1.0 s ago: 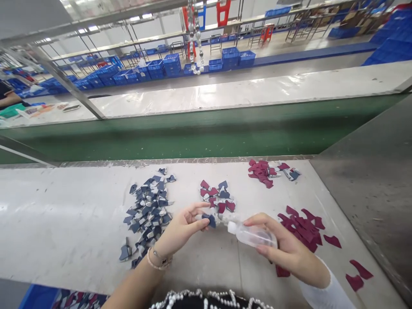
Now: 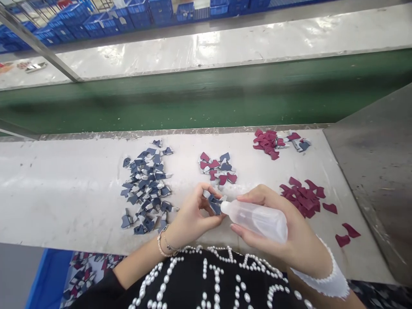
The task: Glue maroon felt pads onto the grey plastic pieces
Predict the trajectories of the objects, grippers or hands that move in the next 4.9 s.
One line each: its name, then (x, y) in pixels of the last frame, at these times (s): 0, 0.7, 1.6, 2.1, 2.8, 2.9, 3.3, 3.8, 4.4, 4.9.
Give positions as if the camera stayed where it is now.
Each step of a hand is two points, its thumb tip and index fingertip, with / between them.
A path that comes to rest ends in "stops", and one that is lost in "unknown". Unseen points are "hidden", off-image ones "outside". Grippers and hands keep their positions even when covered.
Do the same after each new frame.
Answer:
translucent glue bottle: (257, 220) (255, 229) (258, 233) (258, 229) (261, 235) (263, 236) (268, 242) (272, 249) (275, 236) (275, 234)
grey plastic piece: (214, 203) (216, 206) (217, 206) (217, 206) (218, 207) stops
left hand: (227, 215)/(217, 197) (227, 223)/(221, 201) (226, 223)/(222, 201) (229, 222)/(222, 201) (223, 224)/(225, 202) (223, 224)/(224, 202) (222, 223)/(224, 202) (224, 220)/(222, 201) (226, 216)/(219, 199) (227, 218)/(220, 201)
right hand: (234, 222)/(240, 210) (228, 226)/(237, 224) (228, 232)/(238, 227) (229, 227)/(237, 221) (230, 233)/(239, 225) (232, 236)/(240, 228) (235, 237)/(246, 236) (236, 242)/(248, 240) (240, 234)/(249, 229) (240, 233)/(248, 224)

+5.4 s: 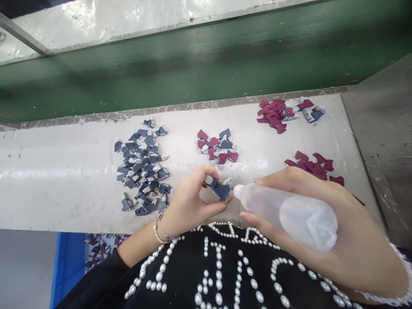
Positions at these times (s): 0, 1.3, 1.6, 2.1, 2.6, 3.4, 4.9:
translucent glue bottle: (288, 215) (225, 196) stops
grey plastic piece: (220, 189) (179, 156) (195, 160) (206, 159) (220, 161) (218, 164) (220, 171)
maroon felt pad: hidden hidden hidden hidden (268, 160) (228, 162) (225, 173)
left hand: (227, 198)/(220, 181) (191, 160)/(176, 154) (207, 163)/(193, 158) (214, 162)/(202, 158) (229, 168)/(215, 159) (220, 170)/(216, 165) (229, 179)/(223, 172)
right hand: (245, 213)/(258, 203) (224, 207)/(211, 195) (269, 169)/(265, 159) (280, 158)/(283, 156) (269, 162)/(262, 162) (228, 161)/(234, 164) (226, 161)/(225, 173)

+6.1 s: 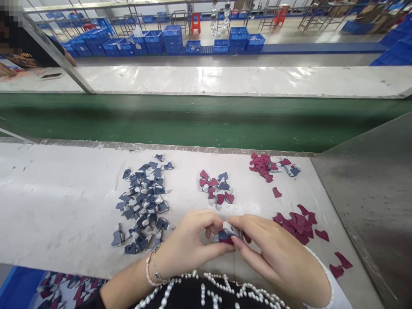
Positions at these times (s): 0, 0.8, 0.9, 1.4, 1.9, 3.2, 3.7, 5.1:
translucent glue bottle: (221, 241) (221, 241) (221, 241) (221, 241) (220, 246) (256, 242) (258, 245) (258, 248)
grey plastic piece: (227, 233) (227, 231) (226, 224) (213, 170) stops
grey plastic piece: (169, 166) (169, 166) (169, 166) (174, 167) (180, 167) (215, 227) stops
maroon felt pad: (228, 241) (228, 237) (226, 231) (213, 171) stops
left hand: (234, 249)/(219, 241) (234, 244)/(213, 237) (231, 238)/(215, 234) (183, 177)/(185, 165) (181, 171)/(179, 168) (227, 242)/(218, 222) (225, 240)/(219, 220) (220, 239)/(218, 222)
right hand: (236, 236)/(230, 236) (234, 235)/(221, 231) (230, 230)/(219, 227) (262, 229)/(255, 211) (219, 259)/(213, 243) (234, 240)/(249, 241) (234, 242)/(246, 241) (235, 248)/(245, 245)

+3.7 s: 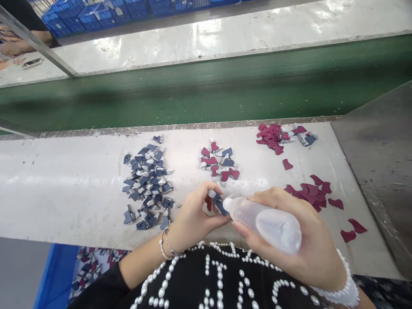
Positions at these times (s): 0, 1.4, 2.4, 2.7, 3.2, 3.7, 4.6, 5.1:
translucent glue bottle: (265, 222) (265, 226) (273, 233) (273, 233) (272, 233) (271, 222) (272, 220) (295, 212)
grey plastic piece: (218, 203) (218, 201) (223, 204) (223, 204) (221, 201) (218, 198) (220, 200) (210, 193)
left hand: (229, 216)/(222, 197) (224, 215)/(221, 199) (226, 215)/(223, 198) (225, 214)/(223, 198) (224, 209)/(221, 195) (226, 206)/(220, 194) (231, 212)/(222, 195) (227, 210)/(209, 190)
right hand: (237, 219)/(251, 219) (239, 225)/(250, 222) (245, 233)/(260, 233) (243, 231)/(263, 234) (242, 233)/(255, 228) (240, 223)/(256, 222) (243, 226)/(258, 220) (275, 228)/(271, 197)

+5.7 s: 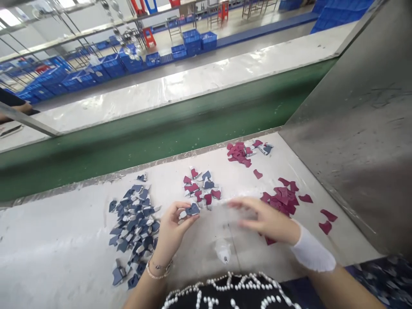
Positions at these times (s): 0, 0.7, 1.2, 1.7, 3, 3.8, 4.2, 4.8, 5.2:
translucent glue bottle: (223, 250) (223, 250) (223, 250) (223, 250) (223, 250) (223, 250) (223, 250) (219, 248) (243, 227)
grey plastic piece: (191, 210) (203, 210) (207, 214) (208, 215) (214, 223) (207, 227) (205, 211) (207, 205) (207, 205)
grey plastic piece: (142, 178) (142, 178) (142, 178) (142, 178) (142, 178) (142, 178) (142, 178) (155, 176) (188, 215)
maroon felt pad: hidden (221, 212) (209, 213) (210, 217) (215, 229) (210, 220) (207, 216) (207, 204) (207, 204)
left hand: (197, 214)/(190, 208) (209, 215)/(201, 210) (213, 219)/(206, 214) (216, 224)/(208, 219) (216, 233)/(211, 216) (215, 232)/(209, 232) (203, 226)/(201, 212) (158, 179)/(158, 173) (185, 214)/(187, 208)
right hand: (238, 221)/(229, 205) (222, 211)/(221, 212) (211, 214)/(221, 214) (210, 218)/(218, 210) (219, 227)/(208, 225) (213, 230)/(203, 232) (204, 208)/(202, 212) (218, 267)/(210, 248) (243, 235)/(238, 222)

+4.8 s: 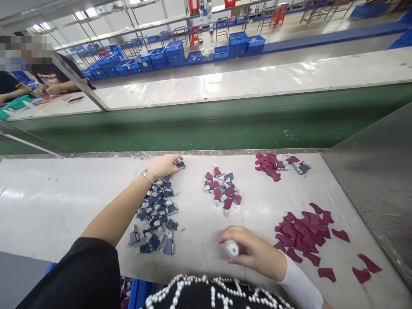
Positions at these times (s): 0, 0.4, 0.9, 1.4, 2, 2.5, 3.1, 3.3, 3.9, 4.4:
translucent glue bottle: (231, 248) (268, 235) (282, 230) (270, 241) (262, 237) (257, 241) (260, 245) (260, 245) (266, 252) (268, 243)
grey plastic piece: (180, 164) (209, 206) (224, 221) (226, 224) (224, 223) stops
left hand: (183, 167)/(183, 162) (207, 205)/(208, 200) (231, 238)/(224, 206) (234, 241)/(224, 211) (231, 240)/(224, 210) (230, 239)/(223, 209) (229, 240)/(222, 209) (228, 240)/(222, 209) (230, 240)/(223, 206) (232, 239)/(220, 208)
right hand: (227, 266)/(221, 245) (268, 242)/(263, 229) (276, 233)/(274, 225) (243, 238)/(254, 230) (236, 232)/(255, 238) (230, 239)/(249, 243) (231, 241)/(241, 233) (233, 242)/(247, 239) (235, 250)/(243, 242) (238, 241)/(247, 238)

